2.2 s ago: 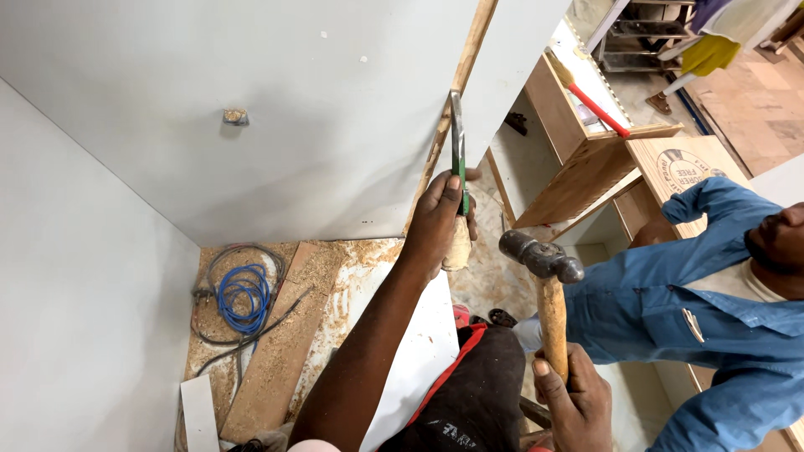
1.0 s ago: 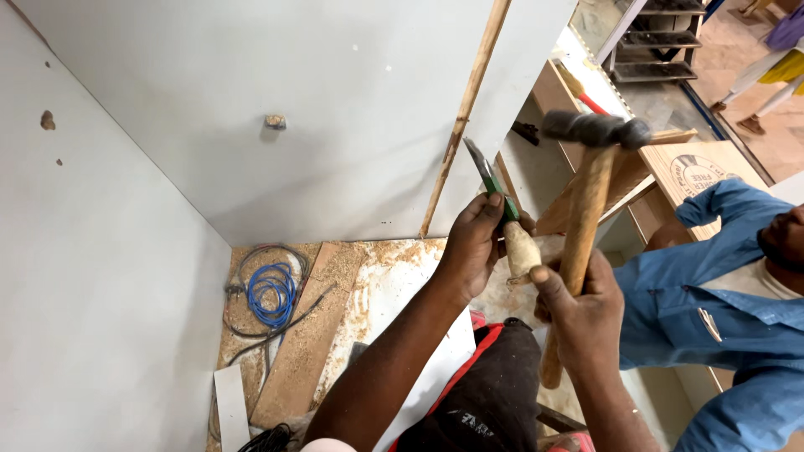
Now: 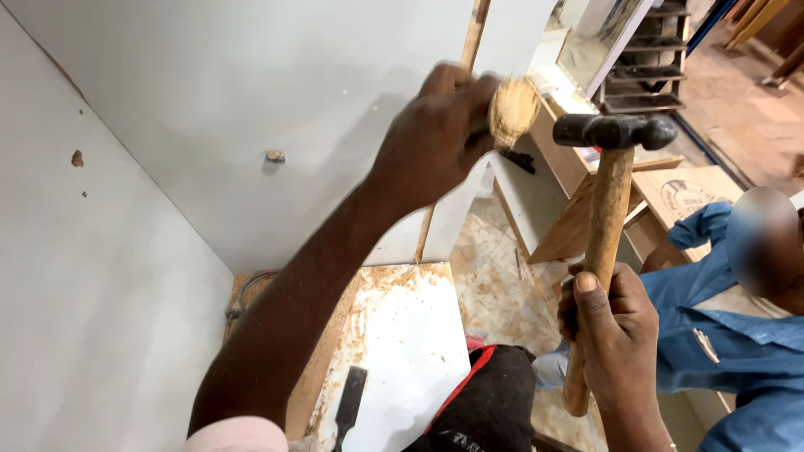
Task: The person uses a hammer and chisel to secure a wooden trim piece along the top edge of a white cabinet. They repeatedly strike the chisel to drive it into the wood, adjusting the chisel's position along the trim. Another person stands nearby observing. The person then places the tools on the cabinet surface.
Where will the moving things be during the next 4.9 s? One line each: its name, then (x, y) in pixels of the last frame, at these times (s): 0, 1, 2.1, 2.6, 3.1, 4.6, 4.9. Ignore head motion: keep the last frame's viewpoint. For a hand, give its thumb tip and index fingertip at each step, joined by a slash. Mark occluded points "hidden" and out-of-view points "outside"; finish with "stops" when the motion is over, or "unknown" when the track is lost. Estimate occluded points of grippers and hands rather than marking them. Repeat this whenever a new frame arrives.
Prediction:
ball-peen hammer with wooden handle: (607, 220) (603, 191) (577, 186) (574, 180) (561, 188) (532, 269) (518, 280)
green chisel with wooden handle: (490, 110) (501, 116) (505, 128) (499, 119) (486, 128) (481, 215) (471, 221)
left hand: (504, 139)/(497, 95) (516, 139)/(513, 103) (517, 148)/(516, 113) (515, 144)/(512, 113) (504, 148)/(494, 125) (486, 222)/(492, 200) (470, 227)/(478, 208)
right hand: (587, 275)/(575, 275) (585, 262)/(601, 267) (569, 260)/(586, 261) (569, 258)/(584, 265) (557, 260)/(571, 265) (535, 325)/(552, 334) (522, 335)/(531, 339)

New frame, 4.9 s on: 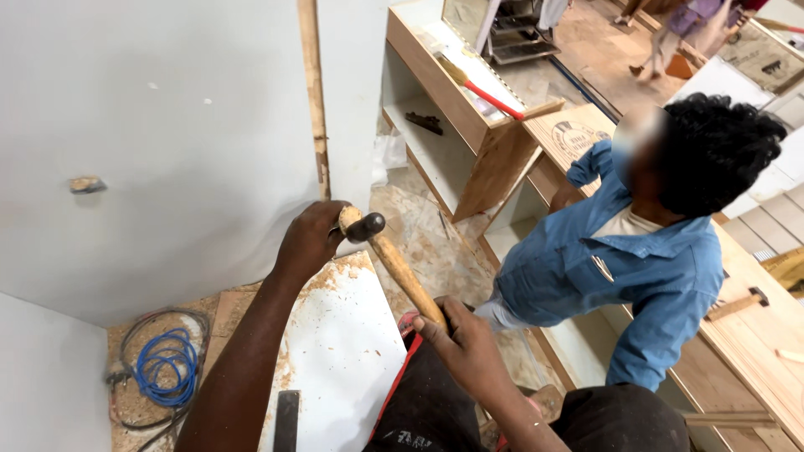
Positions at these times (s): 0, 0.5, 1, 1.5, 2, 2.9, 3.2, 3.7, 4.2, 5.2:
ball-peen hammer with wooden handle: (400, 270) (425, 263) (410, 277) (395, 280) (391, 289) (385, 300) (380, 297) (393, 336) (415, 361) (413, 374)
green chisel with wooden handle: (344, 223) (339, 221) (346, 243) (342, 256) (346, 269) (342, 269) (338, 271) (350, 311) (343, 315) (340, 317)
left hand: (346, 229)/(347, 208) (355, 234)/(343, 211) (347, 249)/(347, 225) (343, 262)/(344, 243) (346, 268)/(348, 252) (349, 267)/(347, 252) (351, 276)/(345, 255) (362, 321)/(357, 297) (354, 326)/(353, 307) (356, 327)/(348, 310)
right hand: (416, 321)/(428, 320) (434, 322)/(439, 325) (422, 326)/(430, 325) (408, 321)/(421, 320) (406, 327)/(420, 319) (401, 335)/(415, 332) (399, 337)/(416, 337) (408, 378)/(419, 385) (427, 406)/(442, 409) (423, 404)/(440, 397)

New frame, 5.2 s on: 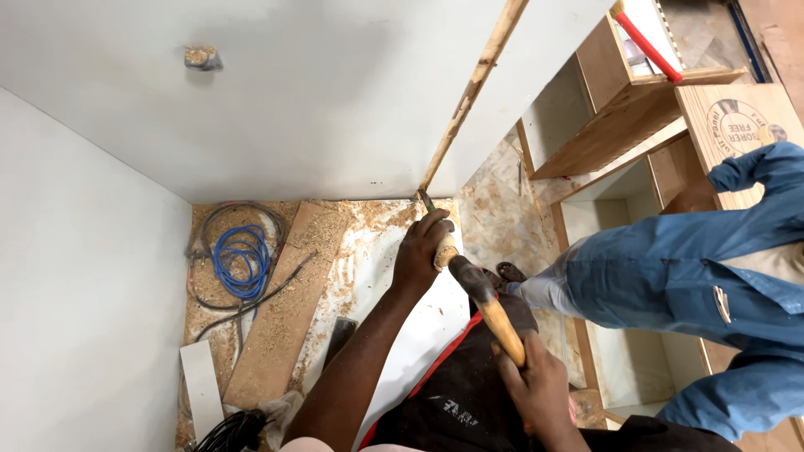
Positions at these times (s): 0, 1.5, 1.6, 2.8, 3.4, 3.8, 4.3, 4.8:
ball-peen hammer with wooden handle: (495, 316) (515, 286) (518, 288) (520, 294) (511, 294) (508, 301) (511, 306) (490, 300)
left hand: (447, 244)/(449, 225) (461, 235)/(459, 221) (460, 231)/(459, 219) (458, 232)/(461, 218) (459, 237)/(459, 223) (451, 240)/(454, 228) stops
right hand: (496, 347)/(513, 348) (508, 334)/(525, 342) (507, 331)/(527, 339) (514, 339)/(523, 336) (503, 332)/(517, 332) (505, 339)/(516, 332) (510, 347)/(523, 343) (500, 341)/(508, 329)

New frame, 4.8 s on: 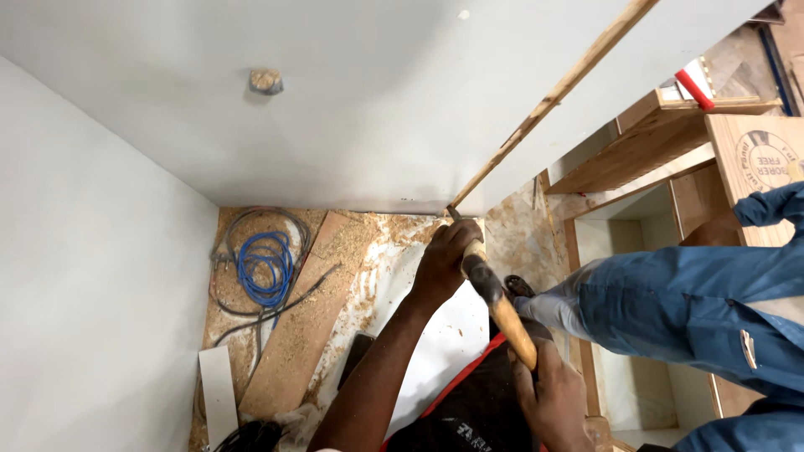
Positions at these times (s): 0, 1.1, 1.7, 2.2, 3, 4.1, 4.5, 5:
ball-peen hammer with wooden handle: (506, 316) (502, 325) (496, 317) (499, 321) (522, 324) (509, 351) (505, 342) (515, 329)
green chisel with wooden handle: (466, 234) (458, 243) (461, 241) (459, 240) (463, 254) (461, 253) (463, 250) (461, 243)
left hand: (475, 257)/(478, 240) (469, 262)/(471, 243) (468, 259)/(472, 241) (467, 252)/(469, 236) (471, 272)/(476, 257) (470, 273)/(474, 254) (472, 272)/(475, 253) (470, 258)/(473, 242)
right hand: (515, 360)/(524, 349) (512, 363)/(524, 354) (509, 360)/(519, 347) (503, 351)/(516, 342) (521, 361)/(533, 355) (514, 375)/(529, 364) (520, 369)/(533, 350) (518, 354)/(530, 342)

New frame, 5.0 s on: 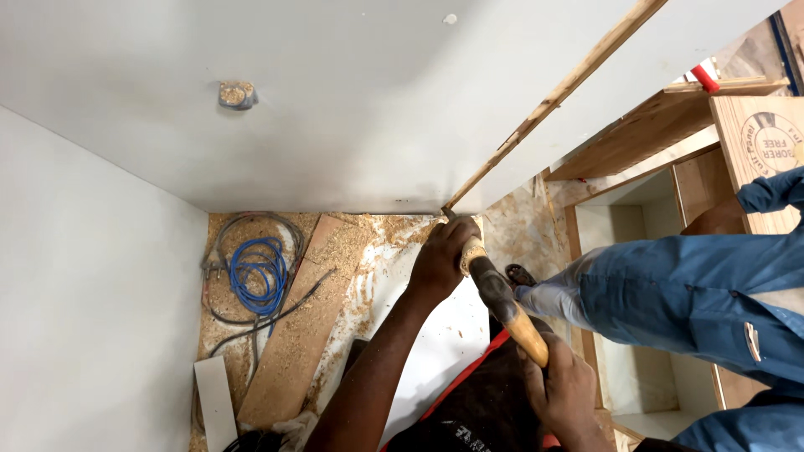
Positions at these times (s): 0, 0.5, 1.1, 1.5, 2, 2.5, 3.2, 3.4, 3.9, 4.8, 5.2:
ball-peen hammer with wooden handle: (519, 325) (516, 295) (548, 317) (549, 333) (539, 336) (524, 324) (533, 345) (517, 331) (521, 338) (503, 310) (535, 318)
green chisel with wooden handle: (464, 236) (466, 244) (460, 248) (466, 256) (465, 254) (460, 252) (458, 253) (459, 255) (459, 254) (458, 254) (463, 260)
left hand: (473, 252)/(476, 236) (467, 240)/(475, 231) (461, 247)/(472, 235) (464, 266)/(478, 253) (473, 261)/(478, 250) (471, 267)/(475, 253) (468, 266)/(470, 251) (469, 268)/(470, 253) (468, 267)/(470, 252) (466, 256)/(470, 242) (467, 274)/(477, 263)
right hand: (522, 351)/(534, 338) (525, 342)/(540, 333) (548, 371)/(563, 367) (545, 384)/(557, 381) (534, 376)/(550, 370) (528, 365)/(544, 359) (534, 379)/(550, 368) (529, 367)/(545, 356) (525, 366)/(540, 353) (515, 356)/(529, 347) (534, 367)/(551, 369)

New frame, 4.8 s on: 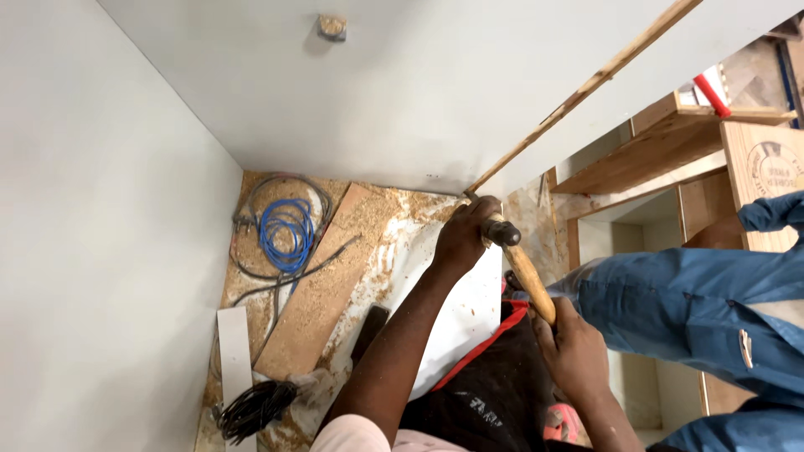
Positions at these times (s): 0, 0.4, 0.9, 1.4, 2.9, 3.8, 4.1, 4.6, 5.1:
ball-peen hammer with wooden handle: (526, 274) (556, 284) (549, 293) (527, 289) (523, 289) (552, 272) (550, 268) (542, 249) (523, 239)
green chisel with wooden handle: (485, 220) (489, 228) (486, 223) (489, 222) (481, 214) (468, 163) (469, 172) (473, 182) (477, 182)
left hand: (493, 222)/(499, 208) (491, 241)/(502, 232) (493, 236)/(499, 222) (494, 231)/(499, 219) (485, 225)/(494, 213) (484, 174)/(478, 165) (484, 184)/(476, 168) (479, 188)/(481, 174) (483, 191)/(487, 173)
right hand: (536, 317)/(549, 310) (553, 329)/(569, 334) (550, 339)/(562, 338) (531, 328)/(546, 322) (526, 324)/(539, 318) (546, 315)/(557, 317) (544, 314)/(555, 314) (538, 292)/(550, 289) (519, 278)/(536, 288)

